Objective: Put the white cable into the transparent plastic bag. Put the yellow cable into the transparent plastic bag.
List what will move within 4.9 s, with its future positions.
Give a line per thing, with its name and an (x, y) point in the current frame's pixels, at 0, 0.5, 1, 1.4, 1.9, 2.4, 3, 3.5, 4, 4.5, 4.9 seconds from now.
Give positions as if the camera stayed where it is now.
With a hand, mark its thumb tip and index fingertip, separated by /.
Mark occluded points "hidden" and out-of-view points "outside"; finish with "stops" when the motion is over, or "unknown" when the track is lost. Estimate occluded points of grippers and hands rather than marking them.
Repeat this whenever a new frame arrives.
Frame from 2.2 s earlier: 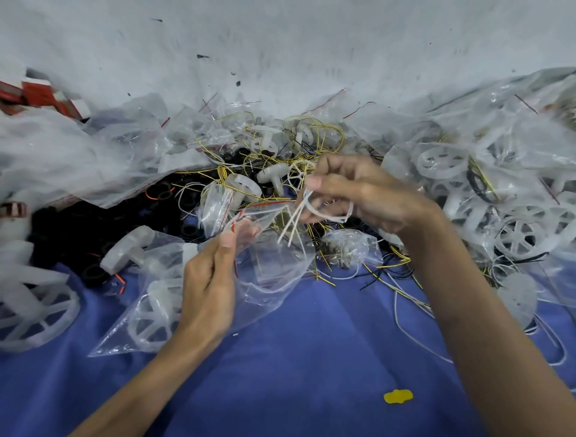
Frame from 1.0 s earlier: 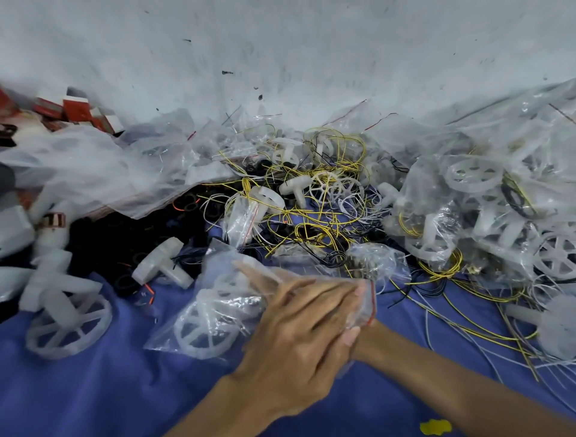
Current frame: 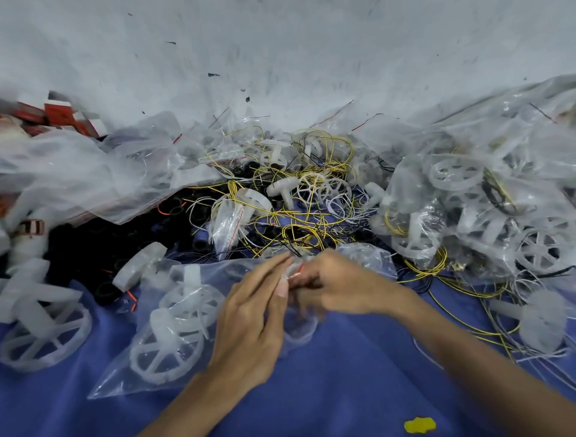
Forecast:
yellow cable: (300, 236) (300, 236) (299, 200) (309, 190) (347, 166) (350, 205) (355, 194) (387, 250) (386, 269) hidden hidden
left hand: (282, 279)/(297, 254) (278, 282)/(288, 294) (277, 283)/(283, 296) stops
right hand: (293, 295)/(289, 303) (305, 221)/(294, 213) (297, 177)/(304, 168) (315, 153)/(316, 161) (337, 126)/(336, 135) (334, 150)/(336, 165) (344, 163)/(343, 158) (356, 257)/(356, 227) (397, 279)/(380, 273) (338, 166)/(340, 172) (306, 226)/(311, 218)

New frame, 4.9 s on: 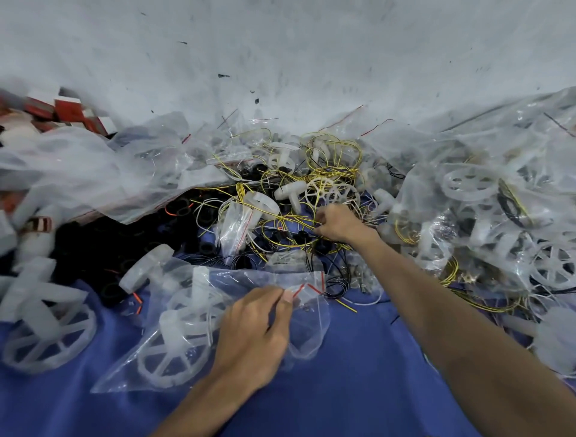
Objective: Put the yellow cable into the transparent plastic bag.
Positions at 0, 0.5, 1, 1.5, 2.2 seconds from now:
yellow cable: (241, 193) (241, 193) (241, 193) (255, 189) (327, 185)
right hand: (314, 231)/(319, 224) (317, 226)/(313, 219) (304, 226)/(309, 228) (254, 206)/(259, 194) (351, 174)/(349, 176)

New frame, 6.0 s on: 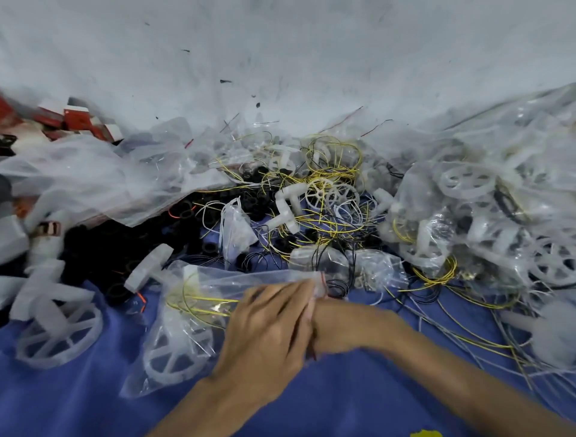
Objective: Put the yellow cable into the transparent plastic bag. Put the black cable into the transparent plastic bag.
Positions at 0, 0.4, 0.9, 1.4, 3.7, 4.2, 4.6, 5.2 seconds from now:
transparent zip bag with white wheels: (216, 324) (221, 322) (221, 323) (223, 318) (248, 317) (239, 315) stops
yellow cable: (200, 305) (203, 304) (204, 301) (201, 297) (225, 312) (225, 316) (227, 314) (225, 319)
black cable: (261, 262) (261, 262) (255, 262) (342, 220) (262, 302) (255, 301) stops
black plastic ring: hidden hidden hidden (246, 260) (246, 260) (246, 260) (246, 260) (275, 240)
left hand: (306, 303)/(314, 280) (291, 312)/(292, 308) (292, 321)/(281, 336) (273, 273)/(287, 279) (332, 324)/(345, 304) (304, 302)/(312, 291) (341, 341)/(321, 316) (305, 329)/(308, 320)
right hand: (302, 338)/(295, 339) (311, 265)/(300, 268) (254, 252)/(250, 246) (321, 204)/(313, 210) (336, 313)/(358, 349) (335, 279)/(315, 299) (267, 247)/(256, 253) (256, 243)/(266, 242)

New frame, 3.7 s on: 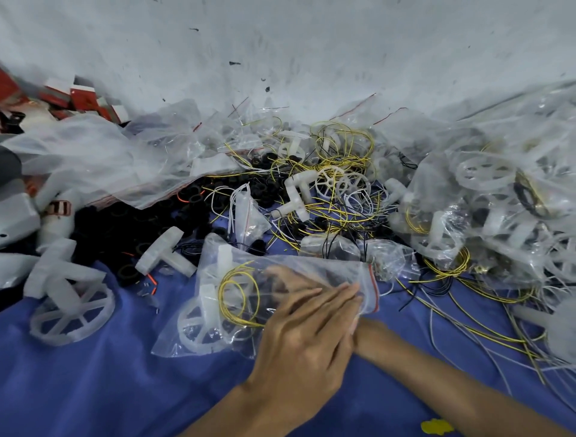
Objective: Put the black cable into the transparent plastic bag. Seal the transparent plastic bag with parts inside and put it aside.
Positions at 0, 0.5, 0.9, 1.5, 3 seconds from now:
transparent zip bag with white wheels: (261, 302) (251, 300) (251, 298) (247, 301) (312, 183)
yellow cable: (239, 296) (237, 300) (239, 298) (236, 304) (321, 213)
black plastic ring: (257, 247) (257, 247) (257, 247) (289, 226) (395, 136)
left hand: (347, 311)/(360, 292) (318, 289)/(325, 279) (354, 329)/(333, 304) (315, 316)/(319, 308) (277, 62)/(286, 79)
right hand: (347, 302)/(368, 337) (349, 267)/(328, 287) (279, 233)/(267, 239) (268, 229)/(277, 229) (383, 92)/(367, 143)

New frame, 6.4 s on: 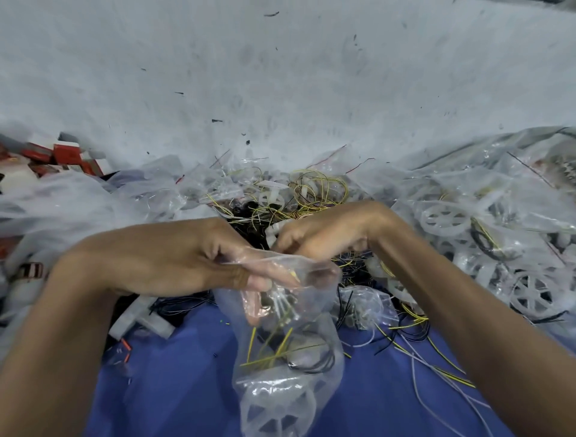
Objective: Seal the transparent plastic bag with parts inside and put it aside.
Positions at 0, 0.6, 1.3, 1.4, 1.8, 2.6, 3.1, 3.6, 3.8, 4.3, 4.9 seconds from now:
transparent zip bag with white wheels: hidden (274, 360) (300, 292) (305, 282) (297, 280) (299, 286) (298, 287) (299, 288) (300, 289) (300, 291) (289, 281)
yellow cable: hidden (262, 377) (286, 309) (287, 299) (286, 287) (287, 290) (284, 290) (285, 291) (286, 291) (285, 291) (273, 284)
black cable: hidden (308, 406) (315, 330) (316, 321) (318, 303) (317, 306) (316, 306) (316, 306) (317, 307) (317, 306) (306, 301)
small clear packet of parts: hidden (289, 317) (306, 268) (311, 258) (307, 257) (307, 259) (307, 262) (310, 266) (310, 267) (309, 274) (299, 256)

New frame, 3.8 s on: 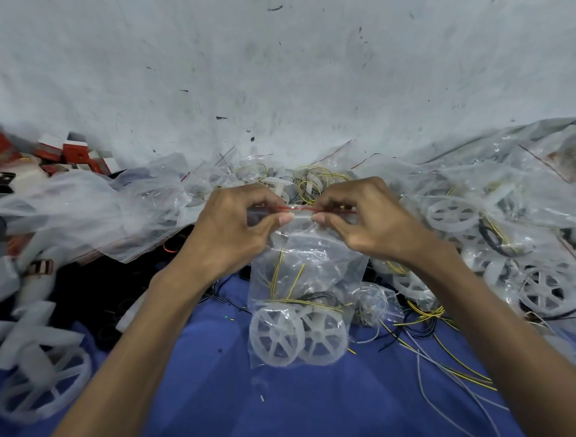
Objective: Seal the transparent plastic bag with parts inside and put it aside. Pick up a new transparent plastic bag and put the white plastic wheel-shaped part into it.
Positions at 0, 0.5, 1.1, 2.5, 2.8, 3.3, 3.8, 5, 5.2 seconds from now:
transparent zip bag with white wheels: (302, 286) (302, 288) (292, 277) (291, 280) (293, 335) (322, 261) (462, 182) hidden hidden
yellow cable: (289, 287) (288, 287) (276, 280) (303, 298) (307, 364) (333, 269) (421, 178) hidden hidden
black cable: (320, 303) (319, 302) (309, 297) hidden hidden hidden hidden hidden hidden
black plastic ring: hidden hidden hidden (265, 343) (273, 316) (284, 276) (416, 165) hidden hidden
small clear packet of parts: (313, 263) (311, 270) (302, 252) hidden hidden hidden hidden hidden hidden
empty transparent zip bag: hidden hidden hidden hidden hidden hidden (141, 215) (251, 226) (254, 241)
left hand: (292, 215)/(290, 212) (290, 211)/(296, 209) (257, 193)/(257, 185) (288, 252)/(274, 247) (283, 282)/(278, 285) (230, 218)/(227, 228) (144, 245)/(134, 243) (240, 216)/(245, 191) (248, 230)/(275, 184)
right hand: (311, 217)/(314, 218) (290, 220)/(297, 220) (327, 204)/(335, 216) (317, 257)/(309, 232) (337, 265)/(316, 263) (328, 254)/(315, 276) (450, 167)/(506, 176) (260, 270)/(268, 284) (279, 239)/(284, 215)

